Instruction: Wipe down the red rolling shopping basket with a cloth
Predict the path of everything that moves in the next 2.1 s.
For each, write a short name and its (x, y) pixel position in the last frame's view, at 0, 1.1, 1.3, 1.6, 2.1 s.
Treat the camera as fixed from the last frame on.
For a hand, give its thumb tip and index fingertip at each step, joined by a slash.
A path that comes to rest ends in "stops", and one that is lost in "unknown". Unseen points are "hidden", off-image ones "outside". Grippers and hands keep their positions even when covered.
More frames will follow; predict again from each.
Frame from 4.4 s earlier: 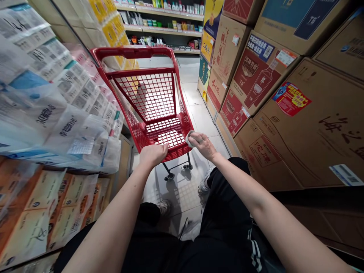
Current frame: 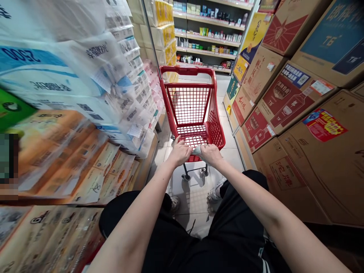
small gray cloth: (197, 151) (198, 152) (200, 152) (201, 156) (204, 154)
left hand: (193, 148)/(191, 156) (192, 144)/(194, 142) (193, 143)/(195, 140) (200, 157)/(202, 147) (202, 153)/(197, 150)
right hand: (198, 153)/(203, 151) (197, 156)/(201, 149) (201, 154)/(205, 149) (196, 156)/(200, 149) (205, 141)/(203, 145)

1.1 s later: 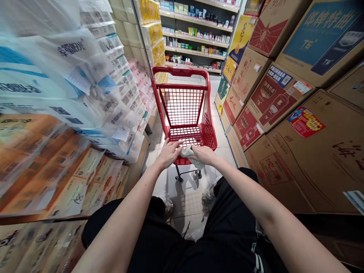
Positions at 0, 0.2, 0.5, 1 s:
left hand: (182, 147)/(185, 143) (182, 145)/(185, 142) (191, 159)/(192, 149) (192, 155)/(187, 152)
right hand: (188, 158)/(192, 151) (191, 155)/(196, 151) (187, 158)/(191, 150) (195, 143)/(193, 146)

